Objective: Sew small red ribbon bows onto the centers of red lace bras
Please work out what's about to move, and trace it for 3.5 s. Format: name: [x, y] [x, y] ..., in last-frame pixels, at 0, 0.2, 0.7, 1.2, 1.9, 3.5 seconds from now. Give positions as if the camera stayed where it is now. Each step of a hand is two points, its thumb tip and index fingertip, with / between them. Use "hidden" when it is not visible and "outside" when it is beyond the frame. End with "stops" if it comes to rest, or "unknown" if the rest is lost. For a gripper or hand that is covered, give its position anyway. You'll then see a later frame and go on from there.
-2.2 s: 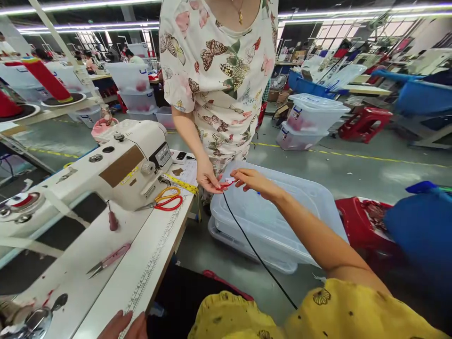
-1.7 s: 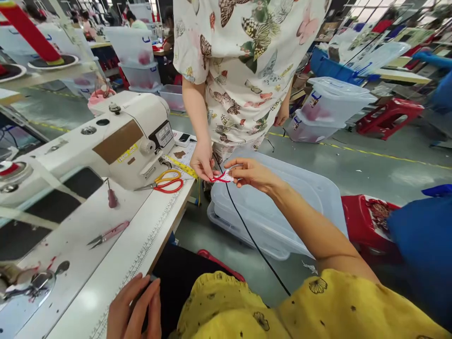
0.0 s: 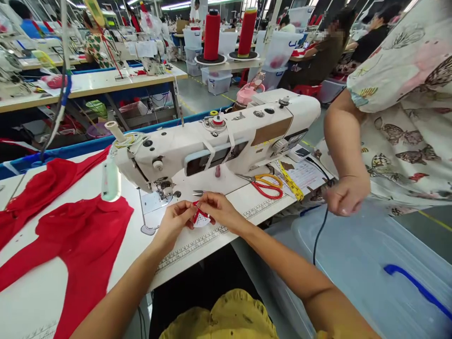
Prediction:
red ribbon bow with white backing: [199, 214] [200, 208] [199, 213] [215, 189] [218, 192] hidden
red lace bra: [81, 240] [81, 240] [81, 240] [75, 248] [123, 267] [171, 231]
left hand: [200, 203]/[196, 211] [200, 204]/[196, 212] [200, 203]/[196, 212] [98, 202]/[103, 205] [140, 242]/[139, 223] [182, 211]/[176, 214]
right hand: [196, 202]/[200, 205] [200, 195]/[201, 204] [201, 195]/[202, 203] [220, 183]/[224, 182] [145, 235]/[147, 235] [190, 218]/[189, 217]

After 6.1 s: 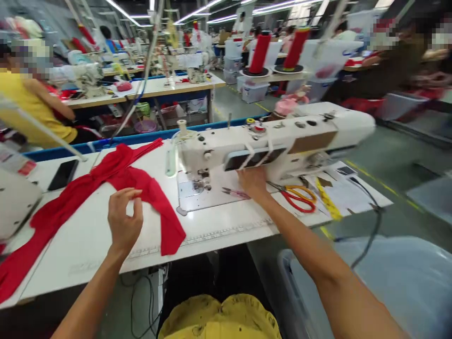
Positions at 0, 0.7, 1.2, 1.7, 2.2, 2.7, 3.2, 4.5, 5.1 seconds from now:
red lace bra: [150, 196] [148, 198] [188, 205] [183, 214] [192, 214] [192, 215] [191, 216] [192, 217] [178, 222]
left hand: [137, 200]/[140, 194] [137, 196]/[149, 191] [161, 215]/[159, 205] [179, 202]/[176, 209] [188, 203]/[189, 208] [191, 204]/[190, 209] [190, 205]/[190, 212] [192, 208]/[188, 213] [178, 205]/[180, 207]
right hand: [238, 174]/[237, 174] [174, 222]/[170, 224] [249, 204]/[245, 205] [187, 208]/[178, 195] [193, 205]/[198, 209] [194, 203]/[193, 205] [195, 202]/[193, 208] [194, 207]/[194, 211] [182, 237]/[174, 237]

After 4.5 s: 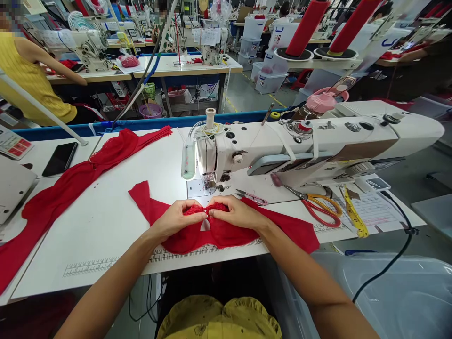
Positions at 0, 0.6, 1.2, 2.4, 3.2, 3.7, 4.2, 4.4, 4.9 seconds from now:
red lace bra: [206, 223] [193, 231] [190, 236] [158, 243] [173, 206] [166, 198] [166, 196] [165, 192] [166, 187]
left hand: [207, 214]/[201, 218] [192, 210]/[194, 211] [195, 229]/[193, 214] [169, 208]/[167, 215] [201, 191]/[197, 191] [202, 209]/[206, 201] [203, 210]/[206, 200] [202, 205]/[207, 198] [201, 201]/[206, 195]
right hand: [210, 212]/[209, 217] [201, 255]/[190, 252] [207, 220]/[203, 224] [166, 223]/[178, 227] [207, 204]/[207, 199] [207, 205]/[207, 197] [210, 205]/[207, 199] [212, 202]/[210, 199] [213, 200]/[212, 201]

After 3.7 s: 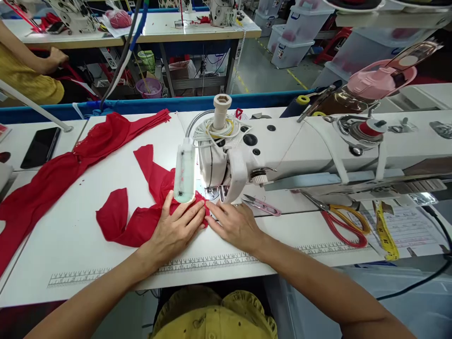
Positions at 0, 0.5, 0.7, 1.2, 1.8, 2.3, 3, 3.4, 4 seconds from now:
red lace bra: [159, 205] [159, 203] [158, 198] [160, 192] [158, 192] [160, 209] [155, 220] [151, 228] [150, 236]
red and yellow handled scissors: [340, 219] [340, 219] [340, 219] [340, 219] [340, 219] [340, 219] [332, 218] [300, 248] [218, 253]
left hand: [202, 220]/[207, 210] [202, 221]/[207, 208] [202, 214]/[208, 205] [201, 209]/[208, 200] [201, 208]/[207, 195] [201, 202]/[196, 190] [195, 220]/[192, 222] [192, 228]/[186, 233] [190, 234]/[184, 240]
right hand: [208, 214]/[209, 204] [212, 214]/[208, 205] [214, 211]/[211, 205] [215, 209]/[214, 208] [216, 208]/[217, 212] [236, 212]/[232, 211] [343, 227]/[335, 215] [293, 252]/[298, 249] [203, 256]/[222, 252]

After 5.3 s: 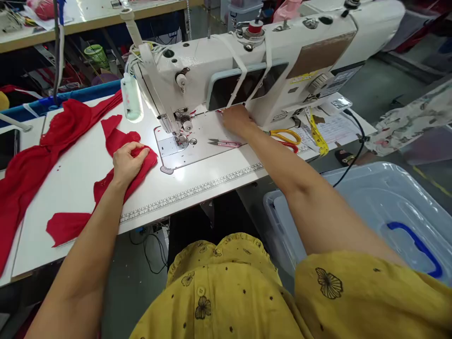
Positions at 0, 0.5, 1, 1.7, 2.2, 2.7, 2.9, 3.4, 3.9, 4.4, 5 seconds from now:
red ribbon bow with white backing: hidden hidden hidden [178, 74] hidden hidden hidden [168, 146] [162, 165] [168, 165] [170, 164]
left hand: [148, 149]/[146, 149] [147, 150]/[149, 153] [146, 147]/[153, 153] [145, 146]/[151, 150] [147, 149]/[151, 152] [149, 150]/[150, 152] [149, 150]/[149, 150] [185, 157]/[193, 157] [174, 163]/[180, 177] [180, 165]/[177, 179] [180, 164]/[180, 175]

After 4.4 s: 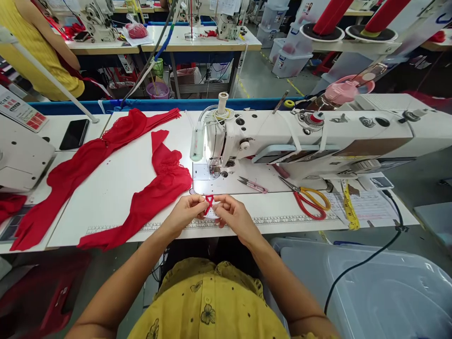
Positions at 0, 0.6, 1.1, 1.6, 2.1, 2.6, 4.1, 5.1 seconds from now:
left hand: [214, 202]/[207, 211] [215, 201]/[209, 208] [214, 202]/[208, 209] [218, 209]/[213, 211] [218, 216]/[214, 212] [220, 219]/[214, 213] [213, 207]/[210, 211] [210, 203]/[208, 210]
right hand: [213, 205]/[212, 200] [213, 197]/[216, 205] [221, 193]/[217, 202] [214, 198]/[216, 204] [211, 194]/[215, 202] [211, 192]/[215, 201] [213, 193]/[215, 201] [208, 209]/[215, 217]

